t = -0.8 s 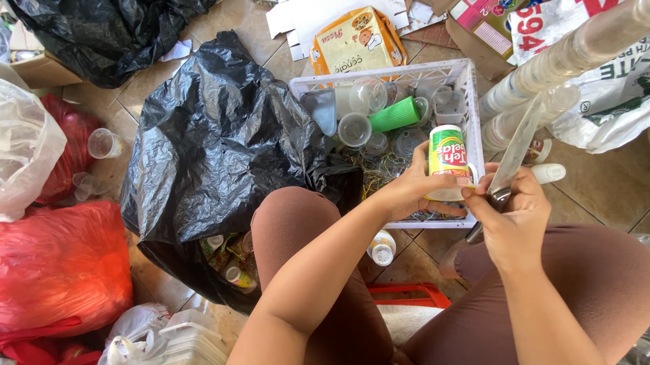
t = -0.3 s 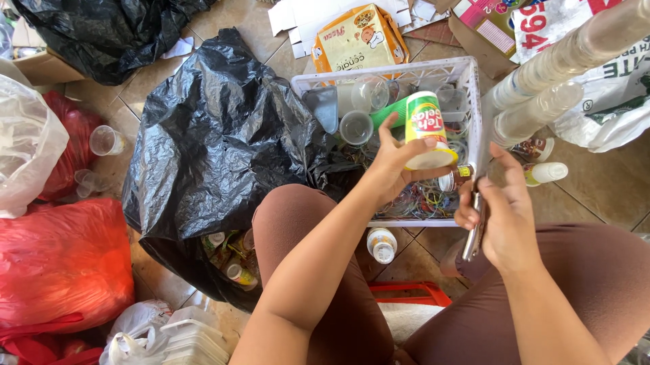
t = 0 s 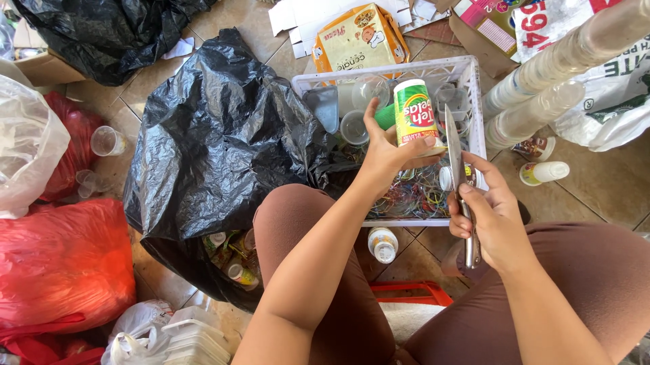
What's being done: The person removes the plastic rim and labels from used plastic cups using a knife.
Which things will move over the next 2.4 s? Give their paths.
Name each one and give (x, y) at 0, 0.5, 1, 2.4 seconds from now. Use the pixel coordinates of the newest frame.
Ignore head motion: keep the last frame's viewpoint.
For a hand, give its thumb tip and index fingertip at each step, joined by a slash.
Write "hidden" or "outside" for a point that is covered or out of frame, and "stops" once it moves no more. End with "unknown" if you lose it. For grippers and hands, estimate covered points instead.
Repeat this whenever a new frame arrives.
left hand: (428, 139)/(377, 102) (434, 145)/(377, 100) (443, 151)/(387, 107) (423, 138)/(416, 110)

